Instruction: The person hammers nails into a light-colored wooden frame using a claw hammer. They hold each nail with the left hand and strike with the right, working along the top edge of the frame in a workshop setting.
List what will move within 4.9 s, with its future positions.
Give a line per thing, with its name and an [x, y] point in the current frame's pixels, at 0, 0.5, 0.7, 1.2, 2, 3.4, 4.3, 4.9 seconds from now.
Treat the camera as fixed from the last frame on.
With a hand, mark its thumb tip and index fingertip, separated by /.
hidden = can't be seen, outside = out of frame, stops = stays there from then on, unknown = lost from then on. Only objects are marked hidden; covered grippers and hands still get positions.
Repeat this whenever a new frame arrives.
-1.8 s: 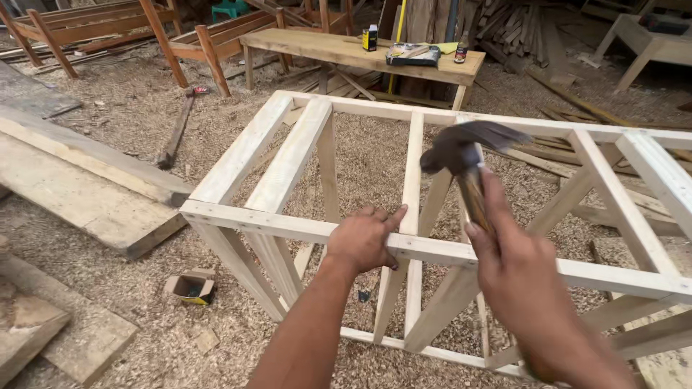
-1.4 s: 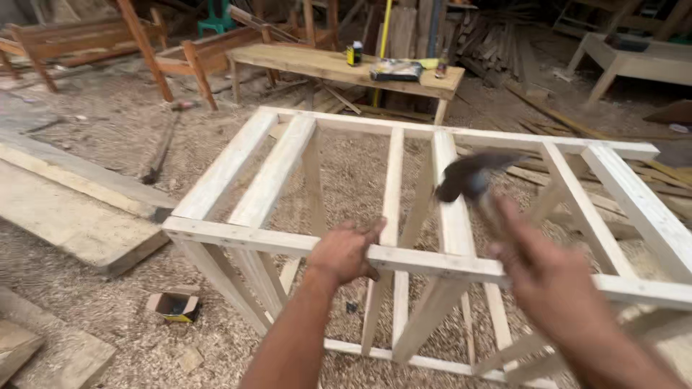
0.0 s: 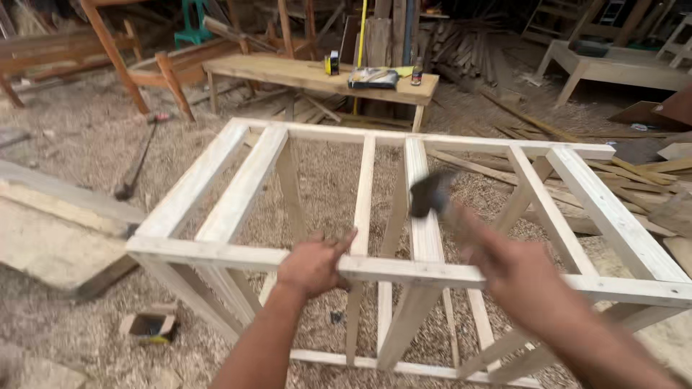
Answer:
claw hammer with wooden handle: [456, 225] [445, 268] [442, 265] [440, 263] [440, 266] [504, 192] [436, 274] [463, 298]
left hand: [352, 294]/[352, 231] [349, 298]/[354, 236] [348, 296]/[351, 232] [348, 292]/[352, 231] [379, 274]/[354, 237] [383, 249]/[384, 240] [383, 246]/[381, 236] [375, 249]/[378, 243]
right hand: [466, 251]/[458, 213] [450, 299]/[447, 251] [446, 290]/[445, 246] [446, 287]/[449, 243] [450, 307]/[452, 251] [496, 233]/[516, 179] [448, 297]/[450, 253] [458, 313]/[465, 286]

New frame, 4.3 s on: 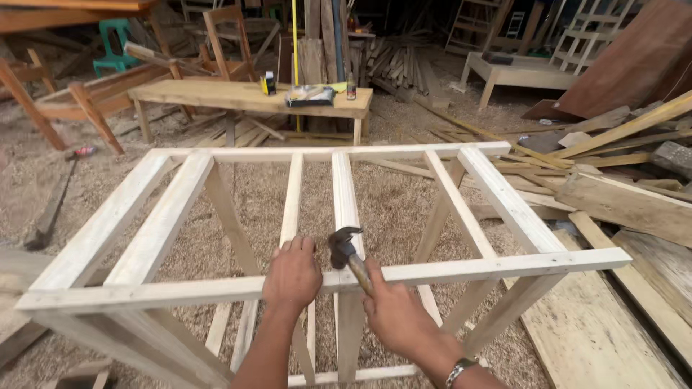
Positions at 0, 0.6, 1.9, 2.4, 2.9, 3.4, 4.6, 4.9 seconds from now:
claw hammer with wooden handle: [361, 276] [385, 294] [383, 296] [382, 293] [382, 293] [384, 293] [389, 294] [387, 298]
thin metal nail: hidden hidden hidden hidden hidden [325, 252] [277, 253] [331, 258]
left hand: [313, 257]/[311, 248] [305, 261]/[309, 254] [236, 214]/[251, 208] [324, 264]/[333, 247] [329, 252]/[335, 255] [326, 263]/[326, 262] [280, 261]/[284, 257] [338, 264]/[337, 261]
right hand: [373, 296]/[373, 254] [380, 309]/[388, 282] [376, 308]/[390, 295] [377, 307]/[391, 285] [376, 308]/[390, 297] [378, 306]/[394, 287] [376, 305]/[393, 297] [373, 302]/[392, 287]

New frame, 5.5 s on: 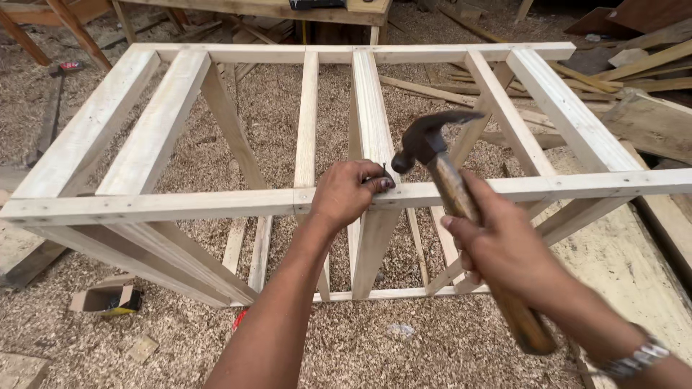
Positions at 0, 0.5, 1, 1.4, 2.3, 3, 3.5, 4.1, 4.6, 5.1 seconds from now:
claw hammer with wooden handle: [460, 205] [463, 190] [436, 217] [472, 180] [555, 94] [458, 200] [493, 161] [563, 69] [478, 162] [422, 178]
thin metal nail: [384, 173] [389, 184] [388, 188] stops
left hand: [386, 183]/[389, 185] [392, 195]/[389, 191] [386, 202]/[381, 196] [344, 170]/[358, 150] [345, 165]/[351, 151] [348, 165]/[355, 151] [354, 160]/[355, 150] [350, 161]/[353, 146] [347, 164]/[357, 156] [349, 159]/[351, 142]
right hand: [446, 223]/[453, 174] [452, 219]/[454, 164] [434, 239]/[435, 183] [453, 188]/[448, 130] [528, 131]/[600, 20] [459, 229]/[455, 181] [489, 197]/[499, 140] [534, 116]/[612, 28] [466, 182]/[491, 127] [406, 175]/[412, 114]

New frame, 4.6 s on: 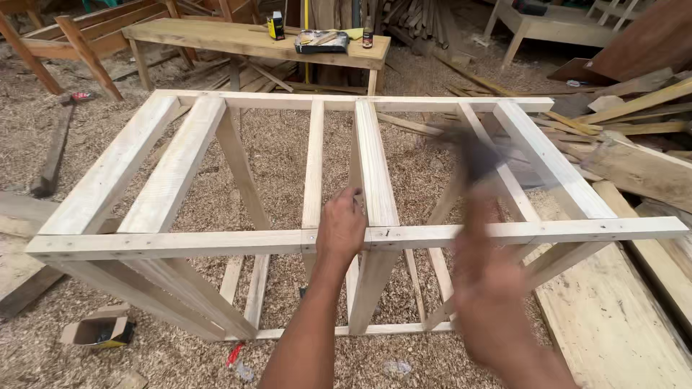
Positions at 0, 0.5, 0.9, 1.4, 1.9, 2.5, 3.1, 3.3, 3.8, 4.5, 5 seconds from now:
claw hammer with wooden handle: [476, 216] [424, 228] [459, 206] [428, 255] [429, 261] [478, 231] [433, 260] [439, 271] [444, 275] [440, 282] [457, 234]
left hand: [349, 205]/[359, 197] [352, 201]/[354, 184] [351, 201]/[357, 186] [353, 201]/[355, 182] [357, 203]/[360, 188] [354, 207]/[360, 195] [362, 207]/[364, 186] [353, 214]/[357, 197] [344, 215]/[355, 199] [344, 216]/[351, 201] [346, 221]/[357, 206]
right hand: [465, 235]/[487, 183] [408, 224]/[414, 168] [435, 238]/[445, 180] [425, 265]/[416, 205] [428, 273]/[420, 216] [452, 251]/[466, 190] [438, 289]/[436, 234] [444, 300]/[445, 240] [449, 306]/[450, 241] [440, 317]/[445, 250] [465, 264]/[460, 203]

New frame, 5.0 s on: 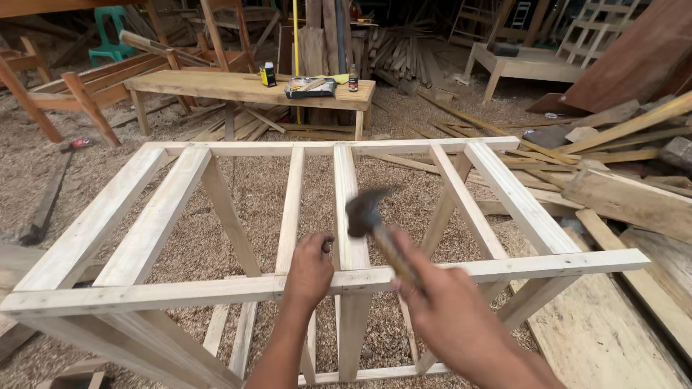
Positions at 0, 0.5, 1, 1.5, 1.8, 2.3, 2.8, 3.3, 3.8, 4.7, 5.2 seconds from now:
claw hammer with wooden handle: [396, 257] [403, 276] [417, 261] [401, 278] [407, 282] [409, 276] [407, 304] [482, 337] [537, 331] [513, 305] [513, 305]
left hand: [320, 251]/[329, 238] [321, 253]/[331, 235] [322, 257]/[330, 234] [324, 257]/[333, 232] [321, 258]/[332, 234] [323, 257]/[334, 235] [319, 256]/[327, 234] [307, 255]/[321, 245] [440, 253]/[432, 246] [474, 259]/[466, 248] [482, 259]/[474, 249]
right hand: [401, 280]/[399, 232] [407, 297]/[411, 254] [422, 297]/[422, 249] [402, 306]/[405, 257] [398, 301]/[397, 256] [401, 292]/[402, 223] [400, 327]/[401, 268] [479, 351]/[494, 312] [526, 342]/[550, 316] [505, 317]/[529, 284] [504, 317]/[530, 284]

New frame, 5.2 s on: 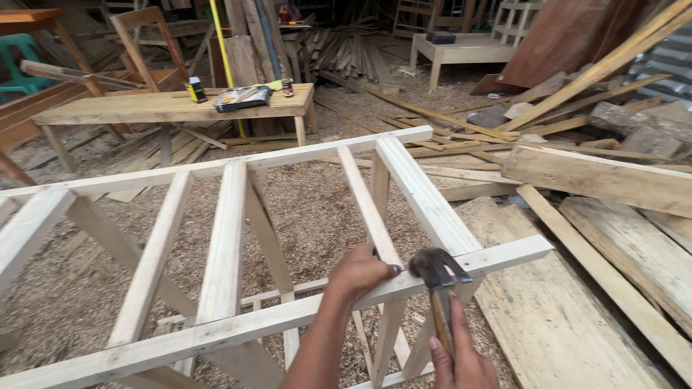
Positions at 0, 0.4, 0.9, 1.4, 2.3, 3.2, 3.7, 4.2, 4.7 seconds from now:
claw hammer with wooden handle: [442, 319] [440, 313] [427, 290] [423, 260] [386, 174] [375, 158] [361, 131] [348, 115] [348, 119]
light-colored wooden frame: [216, 279] [216, 279] [216, 279] [217, 245] [229, 199] [234, 167] [234, 154] [238, 147] [240, 143]
left hand: [401, 273]/[395, 260] [397, 262]/[380, 266] [390, 237]/[377, 249] [384, 209]/[376, 221] [356, 138]/[351, 142] [335, 133]/[337, 140] [328, 114]/[328, 122] [324, 97]/[319, 106] [315, 95]/[309, 92]
right hand: [434, 335]/[458, 291] [430, 331]/[456, 292] [417, 297]/[432, 292] [412, 265]/[428, 252] [376, 173]/[389, 155] [367, 155]/[369, 140] [351, 131]/[356, 134] [340, 109]/[340, 102] [336, 113]/[339, 105]

